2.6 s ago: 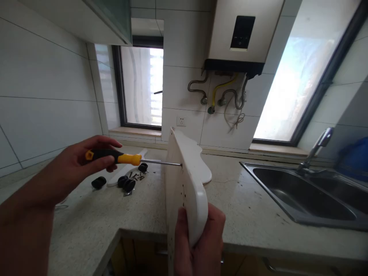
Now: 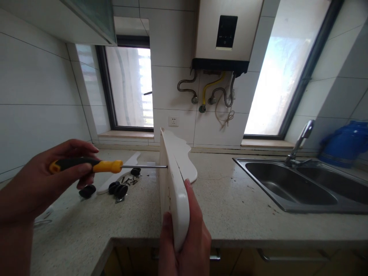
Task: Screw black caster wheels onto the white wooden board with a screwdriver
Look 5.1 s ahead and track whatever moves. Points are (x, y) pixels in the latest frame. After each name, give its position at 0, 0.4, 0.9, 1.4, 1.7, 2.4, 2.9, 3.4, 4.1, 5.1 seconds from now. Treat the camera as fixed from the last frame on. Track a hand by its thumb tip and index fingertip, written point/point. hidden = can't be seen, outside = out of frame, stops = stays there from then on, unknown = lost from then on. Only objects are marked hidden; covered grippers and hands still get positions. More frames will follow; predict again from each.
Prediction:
yellow and black screwdriver: (107, 166) (113, 164) (111, 164) (112, 164) (116, 164) (112, 166) (112, 166) (110, 165) (112, 165) (119, 162)
left hand: (98, 164)/(92, 153) (106, 172)/(98, 149) (104, 168)/(98, 147) (102, 173)/(96, 154) (106, 162)/(102, 162) (103, 169)/(101, 163) (103, 167)/(101, 160) (103, 172)/(97, 152) (96, 155)/(101, 150) (106, 158)/(110, 153)
right hand: (169, 221)/(186, 183) (173, 215)/(190, 181) (171, 215)/(191, 181) (168, 220)/(195, 196) (167, 220)/(194, 198) (158, 222)/(187, 198) (158, 225)/(187, 198) (155, 227)/(182, 198) (159, 225)/(187, 199) (170, 216)/(188, 207)

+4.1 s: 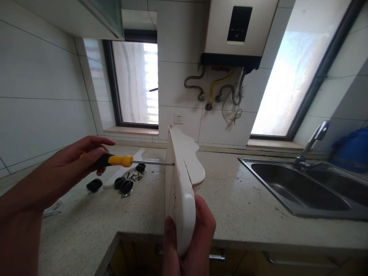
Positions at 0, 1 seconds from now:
yellow and black screwdriver: (121, 160) (128, 158)
left hand: (106, 150)/(110, 145) (116, 153)/(119, 148)
right hand: (168, 223)/(197, 198) (180, 214)/(198, 207)

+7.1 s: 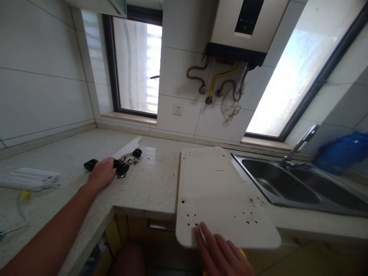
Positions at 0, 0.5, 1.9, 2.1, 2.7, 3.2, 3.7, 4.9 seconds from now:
yellow and black screwdriver: hidden (216, 224) (288, 208) (289, 209) (299, 209) (260, 223) (230, 225) (206, 216)
white wooden board: hidden (214, 193) (242, 164) (242, 164) (249, 167) (228, 170) (229, 179) (216, 177)
white wavy side rail: (127, 150) (124, 151) hidden (121, 141) (165, 157) (181, 168) (183, 171) (181, 171)

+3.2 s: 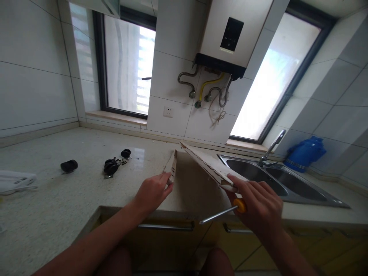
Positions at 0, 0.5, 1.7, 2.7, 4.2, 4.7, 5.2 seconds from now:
yellow and black screwdriver: (235, 207) (212, 211) (192, 206) (178, 209) (240, 216) (242, 218) (236, 203)
white wooden board: (212, 165) (212, 173) (201, 172) (198, 177) (206, 176) (209, 177) (199, 172)
white wavy side rail: (171, 166) (172, 169) (171, 169) (171, 170) (188, 185) (184, 183) (183, 184)
left hand: (169, 183)/(172, 177) (172, 188)/(175, 184) (179, 193)/(178, 188) (176, 194)/(174, 175) (177, 179)/(175, 169) (177, 144)/(176, 146) (162, 145)/(160, 147)
right hand: (230, 185)/(228, 176) (211, 192)/(207, 181) (195, 189)/(192, 179) (182, 192)/(179, 186) (240, 199)/(227, 192) (237, 203)/(227, 193) (233, 190)/(226, 181)

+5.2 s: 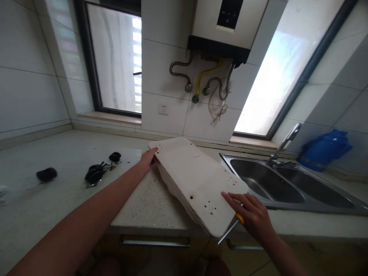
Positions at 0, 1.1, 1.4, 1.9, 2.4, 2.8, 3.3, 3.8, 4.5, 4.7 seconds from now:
yellow and black screwdriver: (238, 221) hidden hidden (253, 202) (254, 201) (254, 201) (256, 201) (256, 201) (271, 203) (278, 188)
white wooden board: (194, 178) (191, 175) (191, 174) (190, 175) (189, 173) (189, 173) (191, 175) (191, 174) (186, 173) (186, 173)
white wavy side rail: (175, 192) (181, 200) stops
black caster wheel: (95, 170) (95, 170) (96, 168) (81, 166) (74, 168) stops
small dark screw: hidden hidden hidden hidden hidden (138, 144) (150, 170) (149, 172) hidden hidden
left hand: (154, 147)/(153, 148) (114, 171)/(113, 166) (101, 170)/(101, 165) (84, 166)/(85, 162) (109, 159)/(105, 154) (137, 147)/(137, 143) (151, 171)/(152, 172) (148, 174)/(150, 174) (137, 173)/(150, 179) (133, 174)/(149, 180)
right hand: (235, 201)/(225, 192) (247, 199)/(241, 184) (248, 199)/(241, 185) (246, 199)/(243, 185) (248, 198)/(244, 187) (246, 197)/(244, 189) (246, 202)/(247, 190) (246, 204)/(246, 189) (257, 190)/(265, 188) (259, 174)/(269, 177)

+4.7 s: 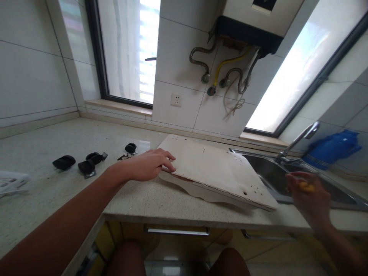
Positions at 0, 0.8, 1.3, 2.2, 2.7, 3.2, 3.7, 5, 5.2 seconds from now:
yellow and black screwdriver: (305, 186) (200, 160) (190, 155) (180, 142) (181, 142) (182, 143) (185, 143) (177, 144) (182, 145)
left hand: (161, 166)/(175, 173) (167, 155)/(166, 152) (160, 144)/(167, 151) (158, 150)/(168, 153) (157, 151)/(167, 153) (157, 151)/(167, 154) (158, 151)/(168, 153) (158, 151)/(167, 155) (153, 143)/(157, 153)
right hand: (286, 172)/(292, 175) (199, 167)/(202, 159) (184, 157)/(196, 150) (170, 117)/(187, 125) (174, 126)/(180, 126) (173, 128)/(172, 123) (174, 134)/(175, 122) (173, 118)/(172, 113) (174, 125)/(187, 125)

